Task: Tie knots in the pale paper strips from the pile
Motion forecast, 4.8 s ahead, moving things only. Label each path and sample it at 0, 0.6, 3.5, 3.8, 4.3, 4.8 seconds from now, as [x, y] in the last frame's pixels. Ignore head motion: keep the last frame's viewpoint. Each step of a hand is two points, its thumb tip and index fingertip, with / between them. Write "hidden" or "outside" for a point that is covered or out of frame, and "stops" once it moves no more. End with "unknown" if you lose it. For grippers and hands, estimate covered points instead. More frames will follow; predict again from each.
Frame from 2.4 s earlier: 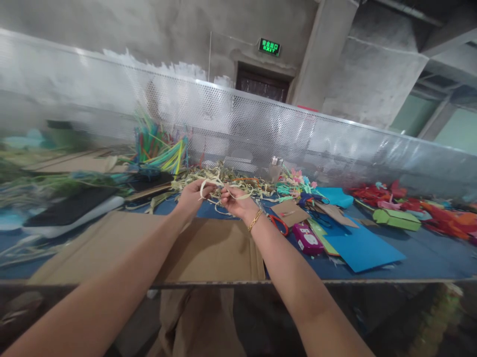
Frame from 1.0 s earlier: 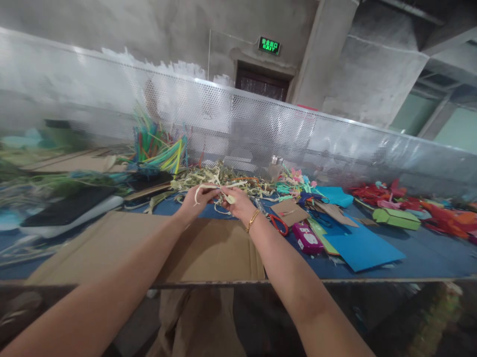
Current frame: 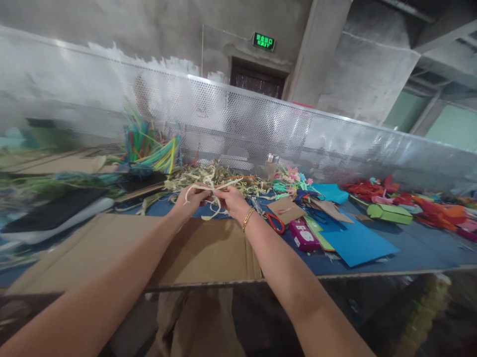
pale paper strip: [212, 190] [212, 192] [226, 196] [220, 196] [214, 195] [220, 200]
left hand: [215, 191]/[211, 191] [215, 192]/[213, 191] [220, 195]/[216, 202] [221, 194]/[217, 200] [221, 194]/[217, 201] [224, 196]/[220, 204]
right hand: [211, 191]/[217, 189] [211, 190]/[217, 188] [244, 179]/[247, 180] [241, 176]/[244, 171] [222, 203]/[217, 195] [225, 203]/[223, 206]

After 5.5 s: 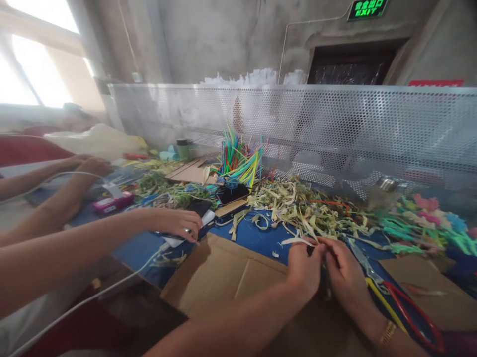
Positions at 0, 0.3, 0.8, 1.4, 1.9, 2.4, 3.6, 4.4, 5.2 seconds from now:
left hand: [324, 247]/[323, 251] [330, 254]/[329, 254] [327, 252]/[324, 251] [328, 252]/[324, 250] [328, 249]/[324, 249] [325, 249]/[322, 249] [329, 248]/[322, 248] [318, 241]/[315, 241] [318, 234]/[312, 239]
right hand: [326, 252]/[319, 241] [332, 255]/[326, 242] [329, 255]/[324, 243] [328, 254]/[323, 245] [327, 253]/[322, 243] [326, 251]/[321, 240] [326, 245]/[323, 243] [318, 251]/[319, 244] [320, 246]/[316, 251]

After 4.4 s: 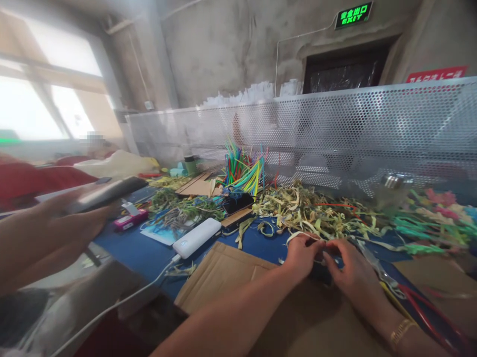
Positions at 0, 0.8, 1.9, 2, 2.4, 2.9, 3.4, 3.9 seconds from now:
right hand: [326, 255]/[326, 247] [327, 249]/[324, 255] [328, 244]/[324, 245] [328, 244]/[327, 246] [330, 244]/[325, 243] [330, 246]/[327, 247] stops

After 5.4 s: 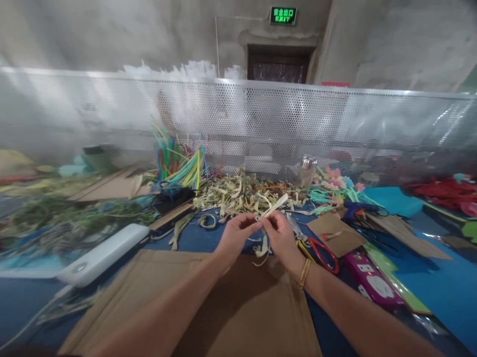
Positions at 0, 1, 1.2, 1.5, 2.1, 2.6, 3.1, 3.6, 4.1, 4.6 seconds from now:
pale paper strip: [263, 219] [258, 224] [259, 226] [259, 225] [259, 222] [260, 224] [259, 223] [257, 229] [257, 227] [260, 221]
left hand: [264, 224]/[262, 223] [256, 220]/[252, 220] [257, 221]/[253, 222] [258, 222]/[253, 222] [261, 222]/[258, 223] stops
right hand: [262, 219]/[265, 224] [264, 227]/[254, 224] [263, 228]/[255, 224] [263, 229]/[254, 227] [260, 229]/[262, 229] [261, 227]/[262, 227] [260, 228]/[263, 230] [257, 230]/[262, 232] [260, 224]/[265, 230] [263, 223]/[267, 227]

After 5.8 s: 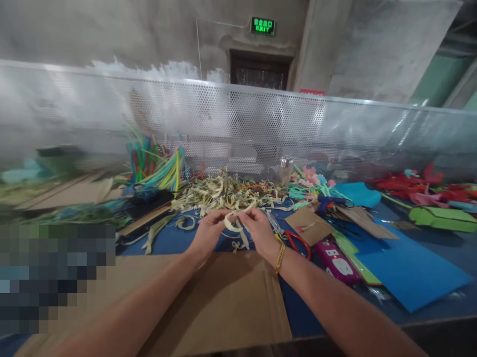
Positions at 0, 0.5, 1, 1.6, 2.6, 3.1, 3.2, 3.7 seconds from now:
left hand: [235, 218]/[236, 216] [233, 216]/[232, 213] [227, 212]/[223, 214] [229, 213]/[226, 212] [237, 218]/[235, 215] stops
right hand: [238, 214]/[241, 220] [236, 216]/[239, 220] [235, 224]/[228, 220] [234, 221]/[230, 222] [235, 219]/[237, 223] stops

